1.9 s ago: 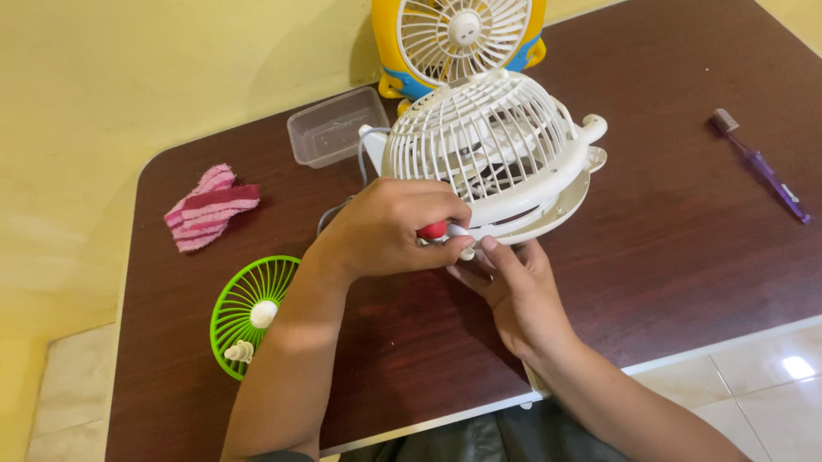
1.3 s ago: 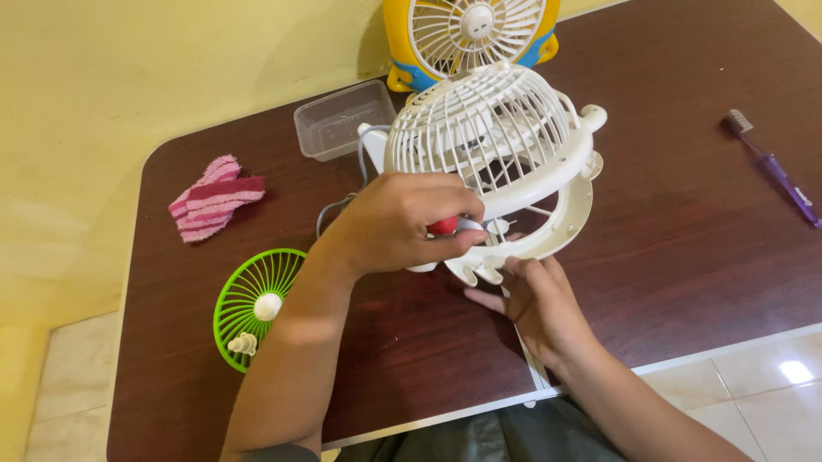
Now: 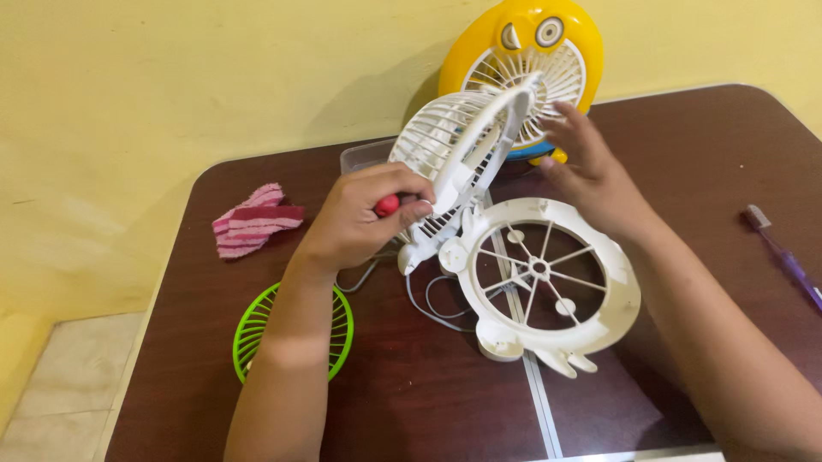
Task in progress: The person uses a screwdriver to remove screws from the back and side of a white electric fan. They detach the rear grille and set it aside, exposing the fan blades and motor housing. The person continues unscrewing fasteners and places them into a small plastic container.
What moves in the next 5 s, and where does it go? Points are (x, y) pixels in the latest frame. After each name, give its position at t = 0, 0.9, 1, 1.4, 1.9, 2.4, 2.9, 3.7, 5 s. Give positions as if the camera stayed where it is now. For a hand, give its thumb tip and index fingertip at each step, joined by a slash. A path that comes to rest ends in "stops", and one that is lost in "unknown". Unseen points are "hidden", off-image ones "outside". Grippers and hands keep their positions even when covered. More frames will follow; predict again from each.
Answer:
white fan body with blades: (462, 157) (412, 194) (410, 195) (412, 203) (407, 211) (383, 206) (350, 189) (375, 201) (438, 227)
white spoked fan frame: (541, 273) (541, 273) (541, 273) (541, 273) (541, 273) (573, 280) (615, 265) (589, 268) (589, 268)
red and black screwdriver: (387, 205) (343, 234) (337, 240) (334, 268) (331, 299) (315, 292) (290, 288) (302, 294) (327, 311)
grey power cord: (433, 303) (433, 303) (433, 303) (433, 303) (433, 303) (433, 303) (433, 303) (381, 311) (388, 330)
left hand: (428, 211)/(425, 198) (381, 236)/(378, 236) (373, 237)/(372, 239) (337, 222)/(340, 209) (342, 235)/(351, 220) (303, 227)/(313, 206) (261, 226)/(273, 206) (281, 231)/(293, 208) (347, 243)/(358, 229)
right hand: (546, 165)/(559, 105) (463, 235)/(466, 234) (461, 240)/(466, 238) (457, 249)/(462, 245) (460, 225)/(456, 221) (501, 234)/(497, 223) (563, 309)/(538, 264) (397, 345)/(390, 332) (366, 393)/(352, 379)

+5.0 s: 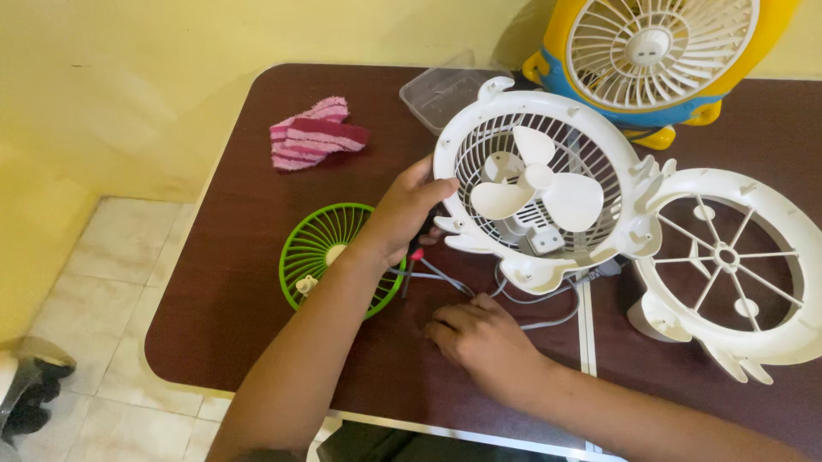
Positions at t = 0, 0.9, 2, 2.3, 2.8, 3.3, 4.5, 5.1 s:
white fan body with blades: (542, 184) (528, 202) stops
red and black screwdriver: (416, 255) (336, 252) (249, 325) (229, 331) (207, 314) hidden (264, 262) (350, 183)
green round fan grille: (339, 259) (354, 263) (338, 281) (305, 276) (265, 266) (232, 275) (222, 269) (222, 269)
small white plastic knob: (307, 285) hidden (254, 310) (247, 316) (207, 298) (209, 266) (226, 238) (226, 238)
grey power cord: (507, 295) (411, 315) stops
left hand: (455, 184)/(466, 170) (371, 258)/(361, 221) (268, 308)/(266, 305) (253, 304)/(248, 302) (220, 296)/(219, 288) (225, 260)/(223, 252) (375, 227)/(364, 222) (421, 151)/(440, 125)
right hand: (444, 350)/(430, 332) (467, 325)/(460, 307) (409, 325)/(412, 316) (379, 325)/(379, 315) (341, 323)/(341, 315) (311, 350)/(304, 336) (404, 270)/(399, 238) (419, 265)/(446, 197)

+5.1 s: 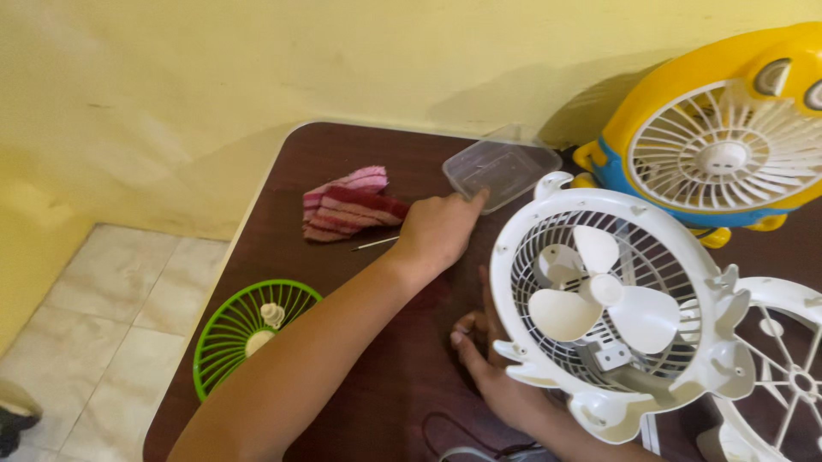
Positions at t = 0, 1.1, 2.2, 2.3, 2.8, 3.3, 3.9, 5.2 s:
white fan body with blades: (609, 298) (609, 298) (609, 298) (609, 298) (609, 298) (609, 298) (609, 298) (569, 264)
red and black screwdriver: (383, 241) (300, 380) outside outside (366, 446) (343, 456) (320, 423) (540, 390)
clear plastic container: (501, 172) (401, 278) (372, 321) stops
left hand: (461, 215)/(482, 189) (400, 355)/(399, 355) (336, 387)/(346, 371) (310, 393)/(323, 372) (358, 378)/(353, 366) (339, 385)/(335, 371) (288, 363)/(305, 354) (531, 401)/(536, 376)
right hand: (455, 341)/(488, 269) (438, 356)/(431, 346) (401, 356)/(385, 340) (414, 379)/(398, 364) outside outside outside (596, 392)/(569, 396)

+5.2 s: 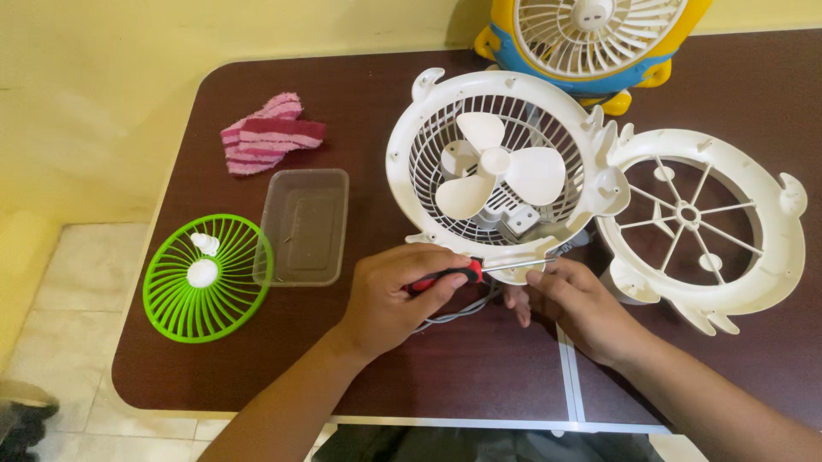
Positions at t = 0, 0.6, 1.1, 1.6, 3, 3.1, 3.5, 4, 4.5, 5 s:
right hand: (534, 275)/(514, 285) (546, 273)/(521, 289) (556, 253)/(520, 287) stops

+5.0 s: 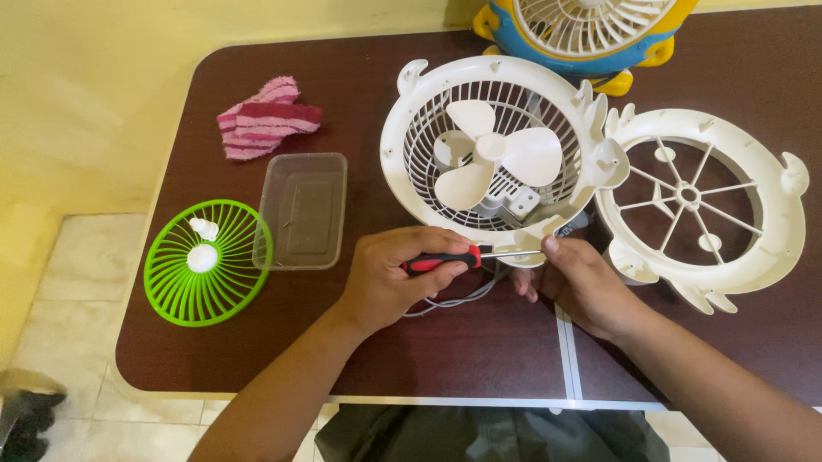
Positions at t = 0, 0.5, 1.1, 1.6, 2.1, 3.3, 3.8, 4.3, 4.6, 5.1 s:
red and black screwdriver: (467, 258) (468, 258) (469, 258) (468, 253) (457, 239) (353, 289) (339, 309) (280, 310) (276, 303) (291, 239)
left hand: (461, 272)/(463, 246) (461, 272)/(463, 246) (461, 272)/(463, 246) (460, 265)/(460, 239) (448, 250)/(449, 226) (341, 318)/(338, 284) (335, 340)/(326, 306) (266, 336)/(272, 313) (267, 330)/(266, 307) (281, 273)/(289, 247)
right hand: (551, 235)/(521, 271) (550, 238)/(518, 268) (550, 235)/(517, 266) (572, 221)/(522, 255) (568, 232)/(561, 256) (485, 328)/(473, 321) (390, 312)/(390, 299) (338, 275)/(333, 264) (370, 249)/(360, 223) (381, 235)/(390, 171)

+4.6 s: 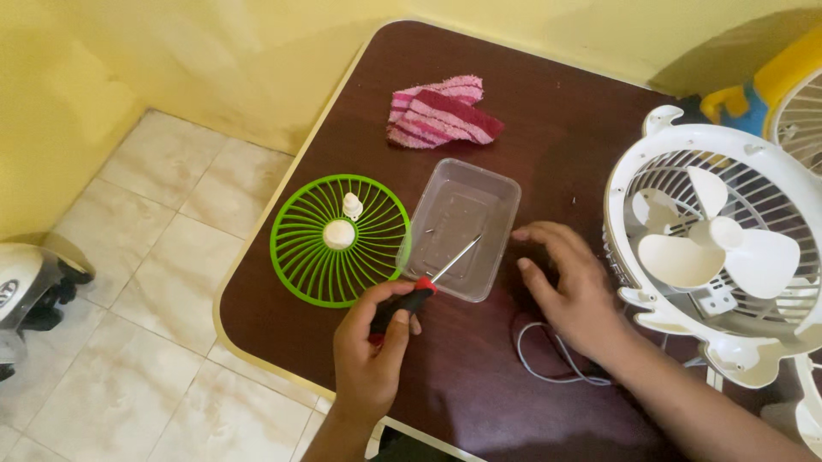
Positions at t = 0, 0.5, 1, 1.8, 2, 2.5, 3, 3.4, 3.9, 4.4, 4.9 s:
white fan body with blades: (724, 239) (724, 239) (724, 239) (724, 239) (724, 239) (724, 239) (724, 239) (724, 239) (724, 239) (714, 213) (720, 223)
red and black screwdriver: (423, 287) (491, 238) (508, 216) (485, 194) (485, 191) (476, 187) (474, 188) (467, 190) (494, 172) (596, 177) (590, 197)
left hand: (406, 311)/(410, 288) (468, 268)/(488, 245) (479, 242)/(505, 226) (465, 219)/(484, 202) (466, 214)/(484, 199) (457, 209)/(474, 195) (455, 210)/(471, 196) (446, 202)/(456, 185) (479, 213)/(479, 164) (589, 198)/(597, 181) (591, 220)/(596, 205)
right hand: (526, 266)/(522, 236) (522, 251)/(556, 191) (524, 256)/(549, 204) (522, 255)/(518, 229) (521, 252)/(518, 221) (534, 246)/(532, 238) (519, 264)/(507, 245) (535, 362)/(522, 348) outside outside (757, 374)/(758, 336)

